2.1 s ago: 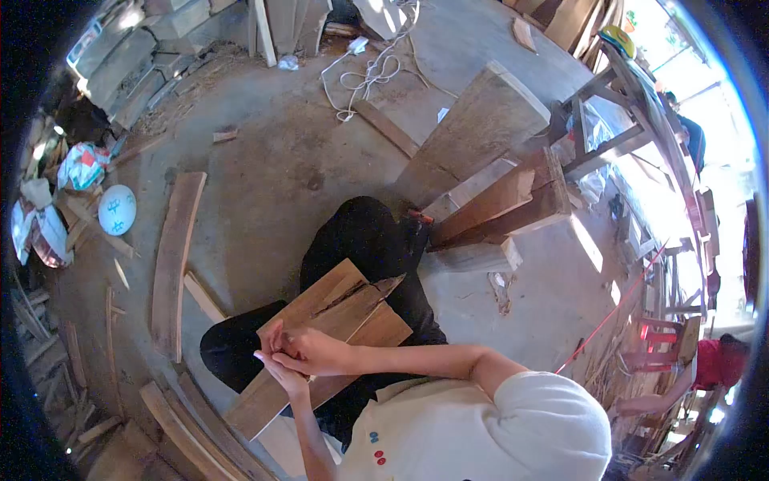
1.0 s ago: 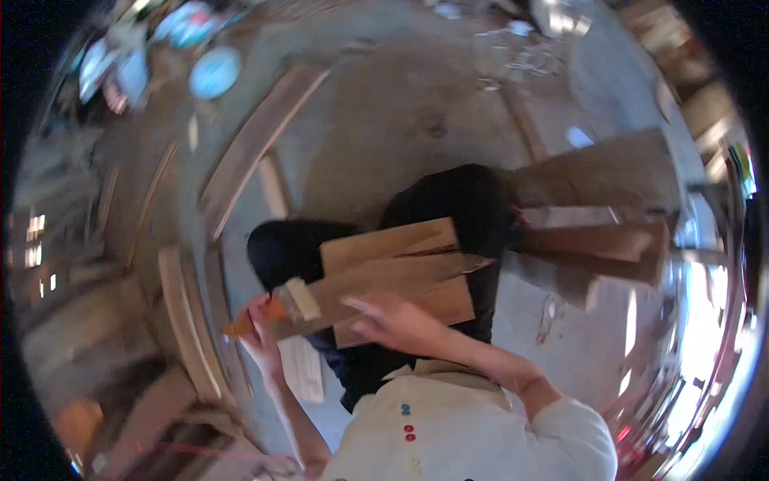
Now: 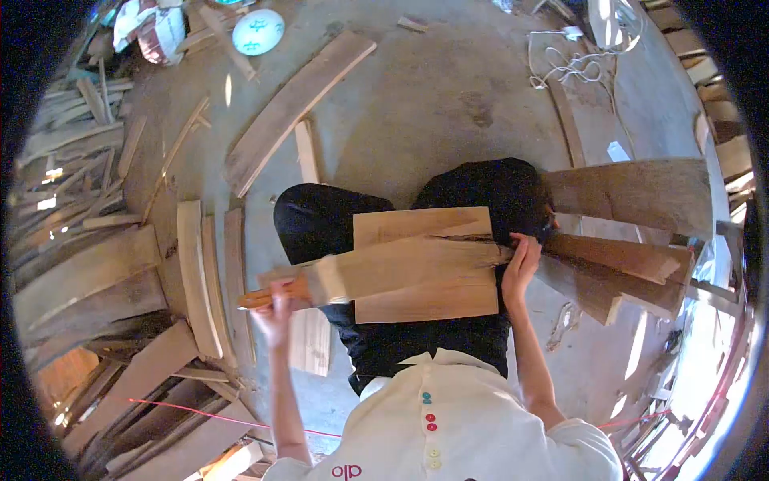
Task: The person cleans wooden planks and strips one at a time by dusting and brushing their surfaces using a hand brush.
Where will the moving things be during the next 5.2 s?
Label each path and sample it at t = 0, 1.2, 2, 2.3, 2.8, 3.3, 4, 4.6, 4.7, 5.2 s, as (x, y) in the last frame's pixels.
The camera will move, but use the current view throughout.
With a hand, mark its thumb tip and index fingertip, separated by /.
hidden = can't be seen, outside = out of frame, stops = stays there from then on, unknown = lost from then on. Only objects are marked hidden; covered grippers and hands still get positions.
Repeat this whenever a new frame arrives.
wooden-handled brush: (298, 289) (240, 292) (465, 250) (317, 293) (237, 282) (481, 259) (228, 340) (498, 237) (479, 238) (229, 300)
left hand: (278, 287)/(285, 285) (223, 288)/(234, 300) (464, 243)/(463, 248) (300, 290)/(308, 291) (224, 287)/(231, 283) (478, 259)/(478, 253) (222, 337)/(223, 334) (492, 233)/(492, 232) (481, 230)/(478, 237) (212, 298)/(221, 303)

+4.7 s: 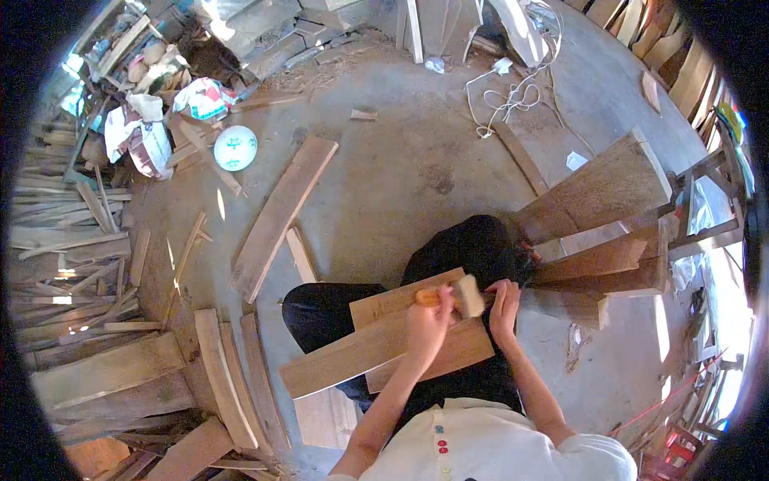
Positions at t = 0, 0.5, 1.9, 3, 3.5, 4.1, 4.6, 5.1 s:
wooden-handled brush: (451, 297) (256, 390) (300, 356) (257, 379) (422, 299) (255, 397) (270, 383) (270, 366)
left hand: (448, 291)/(451, 297) (240, 389)/(249, 393) (291, 358)/(293, 355) (249, 382)/(253, 375) (416, 294)/(422, 300) (242, 396)/(253, 400) (265, 386)/(267, 379) (269, 365)/(272, 359)
right hand: (503, 283)/(492, 292) (498, 283)/(489, 291) (497, 283)/(490, 290) (499, 284)/(492, 291) (501, 285)/(493, 292) (480, 309)/(489, 294) (486, 332)/(492, 310) (496, 316)/(503, 305)

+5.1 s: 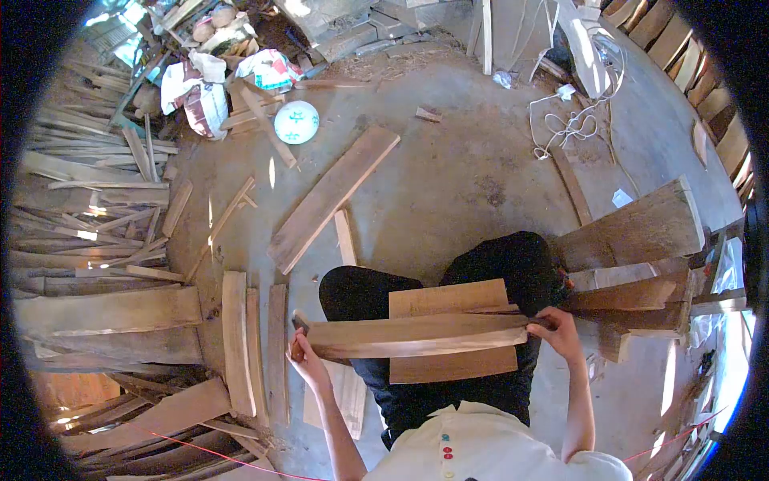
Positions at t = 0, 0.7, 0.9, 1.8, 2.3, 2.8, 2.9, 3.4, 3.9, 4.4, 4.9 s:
wooden-handled brush: (298, 337) (296, 322) (291, 313) (405, 330) (293, 321) (482, 313) (438, 319) (253, 348) (507, 312) (291, 347) (478, 296)
long wooden plank with a jagged end: (417, 334) (420, 325) stops
left hand: (299, 335)/(301, 331) (299, 318)/(297, 314) (303, 320)/(297, 310) (392, 329)/(399, 327) (282, 327)/(286, 321) (481, 319)/(477, 309) (436, 325)/(432, 318) (250, 350)/(246, 350) (503, 312)/(501, 305) (282, 353)/(283, 354) (473, 301)/(469, 296)
right hand: (528, 330)/(536, 321) (538, 302)/(519, 297) (547, 301)/(523, 300) stops

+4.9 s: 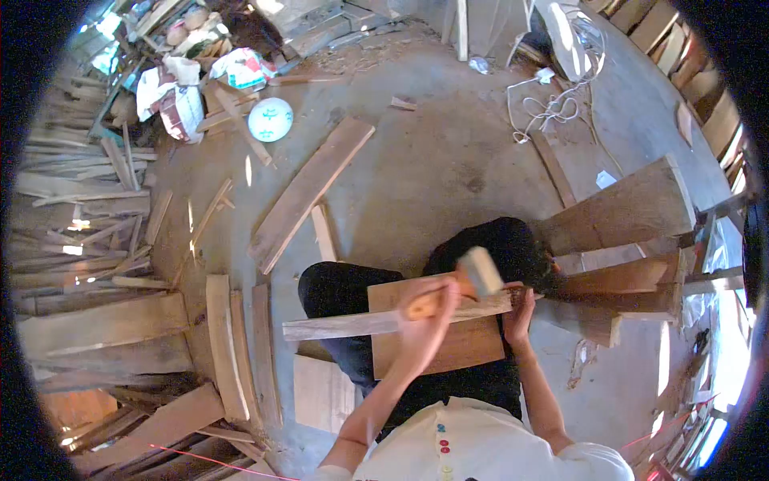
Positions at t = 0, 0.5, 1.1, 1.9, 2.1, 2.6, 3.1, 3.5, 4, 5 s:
wooden-handled brush: (457, 286) (344, 325) (385, 294) (301, 350) (268, 347) (292, 328) (197, 328) (166, 347) (165, 279) (148, 371)
left hand: (451, 291)/(447, 287) (329, 332)/(327, 329) (384, 303)/(380, 299) (288, 356)/(287, 357) (253, 353)/(254, 354) (263, 376)/(240, 347) (198, 380)/(119, 283) (202, 359)/(141, 297) (177, 330)/(149, 302) (101, 298)/(120, 314)

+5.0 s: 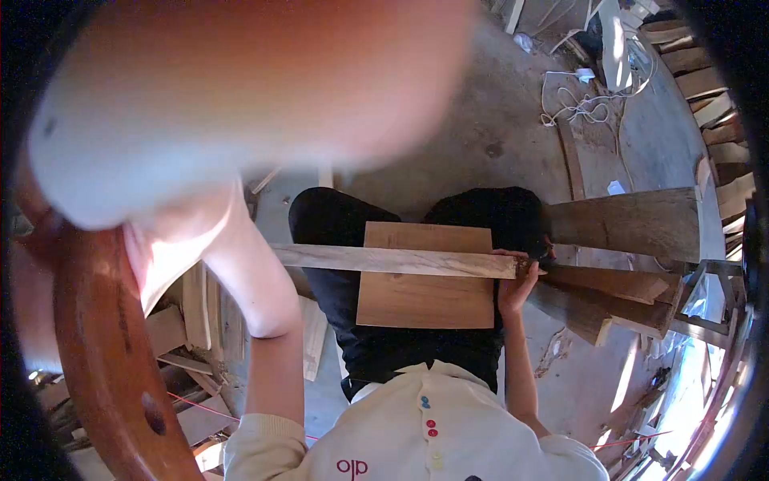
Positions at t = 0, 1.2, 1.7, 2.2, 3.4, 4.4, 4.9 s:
wooden-handled brush: (90, 277) (139, 255) (144, 243) (167, 242) (320, 253) hidden hidden
long wooden plank with a jagged end: (394, 261) (443, 263) (400, 258) (376, 258) (401, 262) (406, 257) (414, 273)
left hand: (51, 148)/(72, 184) (124, 396)/(127, 192) (108, 377)/(102, 173) (100, 371)/(75, 168) (271, 236)/(288, 239) (274, 228)/(276, 229) (300, 234)/(296, 245)
right hand: (537, 262)/(511, 254) (535, 262)/(510, 253) (537, 262)/(511, 251) (536, 261)/(511, 251) (538, 262)/(512, 255) (516, 259)/(515, 252) (527, 256)/(523, 269)

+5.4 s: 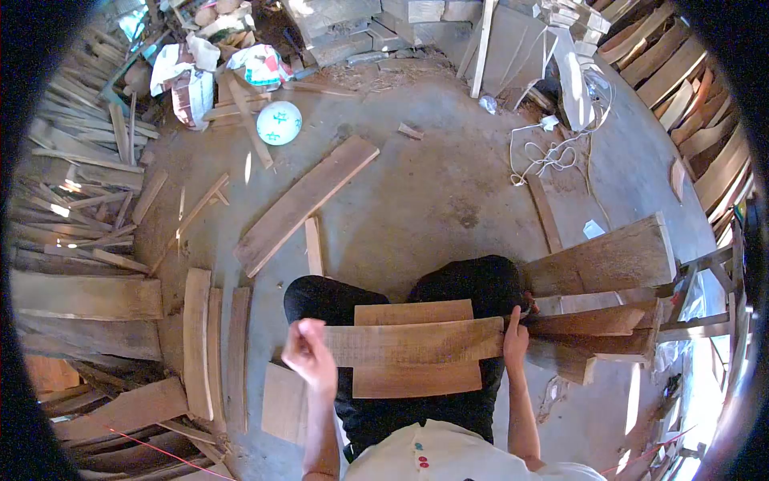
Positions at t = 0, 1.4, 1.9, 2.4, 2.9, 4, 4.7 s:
wooden-handled brush: hidden (349, 300) (388, 317) (276, 323) (464, 329) (481, 340) (244, 362)
left hand: (303, 321)/(320, 328) (317, 303)/(339, 297) (358, 300)/(362, 307) (241, 328)/(265, 330) (439, 306)/(448, 323) (470, 314)/(479, 334) (243, 350)/(250, 354)

